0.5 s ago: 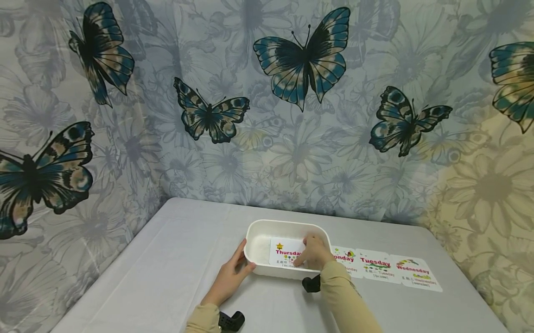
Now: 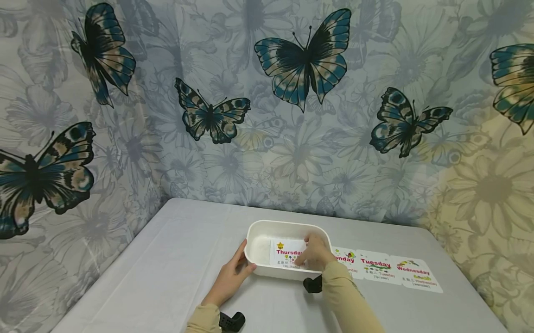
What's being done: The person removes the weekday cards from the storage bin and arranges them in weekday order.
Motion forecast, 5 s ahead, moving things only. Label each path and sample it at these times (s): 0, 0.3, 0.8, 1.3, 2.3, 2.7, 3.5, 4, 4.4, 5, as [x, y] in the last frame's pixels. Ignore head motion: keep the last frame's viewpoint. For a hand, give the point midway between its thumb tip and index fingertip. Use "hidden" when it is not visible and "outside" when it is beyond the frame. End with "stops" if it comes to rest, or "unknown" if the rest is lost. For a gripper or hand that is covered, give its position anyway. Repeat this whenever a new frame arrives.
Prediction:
Thursday flashcard: [290, 253] [292, 250] [297, 245] [305, 241] [352, 282] [354, 296] [348, 298] stops
right hand: [308, 254] [311, 248] [318, 236] [328, 232] [377, 271] [375, 285] [372, 291] stops

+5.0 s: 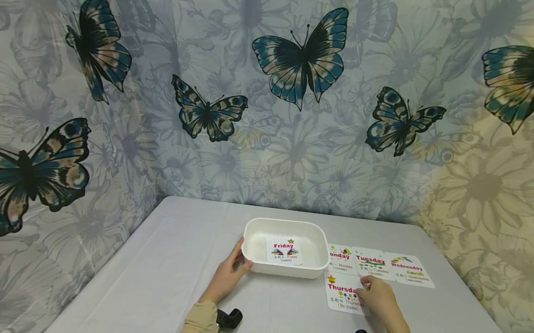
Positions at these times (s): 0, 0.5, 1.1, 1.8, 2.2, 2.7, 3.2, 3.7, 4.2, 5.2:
right hand: [368, 291] [370, 285] [353, 256] [315, 240] [300, 246] [298, 248] [297, 247] [300, 250] [300, 253] [305, 237]

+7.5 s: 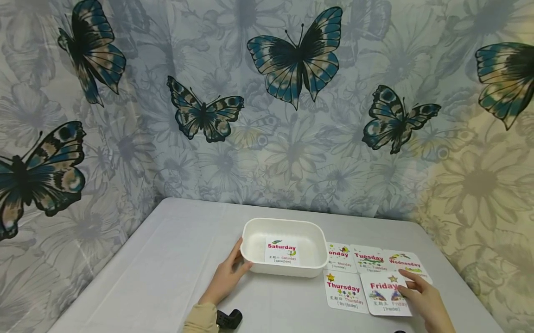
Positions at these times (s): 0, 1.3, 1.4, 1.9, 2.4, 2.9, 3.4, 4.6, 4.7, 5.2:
right hand: [409, 279] [406, 288] [407, 288] [407, 289] [402, 275] [375, 243] [341, 231] [298, 244] [298, 245] [298, 251]

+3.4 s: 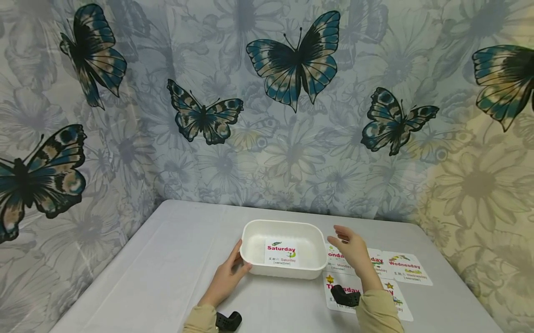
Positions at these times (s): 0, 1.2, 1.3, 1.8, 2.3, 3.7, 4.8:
Saturday flashcard: [282, 252] [282, 252] [282, 252] [282, 251] [283, 252] [284, 248] [292, 242]
right hand: [340, 233] [297, 246] [297, 246] [298, 252] [298, 251] [302, 243] [313, 232]

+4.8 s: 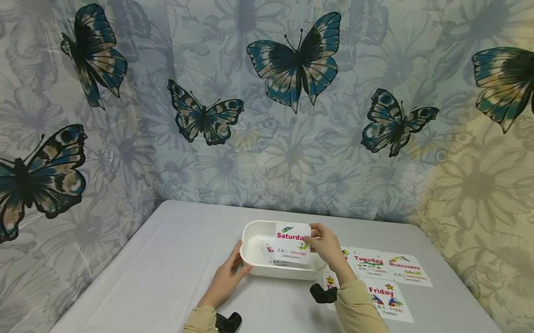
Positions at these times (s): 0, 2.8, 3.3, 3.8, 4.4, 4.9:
Saturday flashcard: [292, 242] hidden [426, 303] stops

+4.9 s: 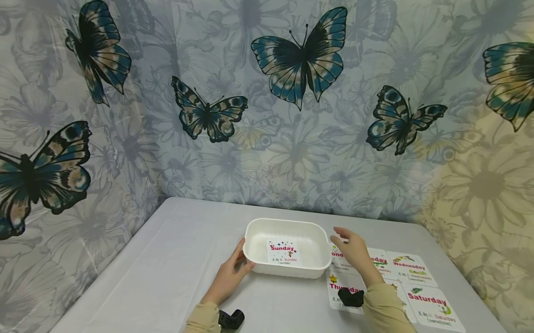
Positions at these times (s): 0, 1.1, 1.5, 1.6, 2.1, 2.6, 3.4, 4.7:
Sunday flashcard: [284, 252] [284, 252] [283, 251] [284, 251] [284, 251] [284, 251] [286, 250] [292, 244]
right hand: [340, 233] [298, 248] [299, 250] [299, 250] [298, 250] [298, 252] [300, 250] [311, 233]

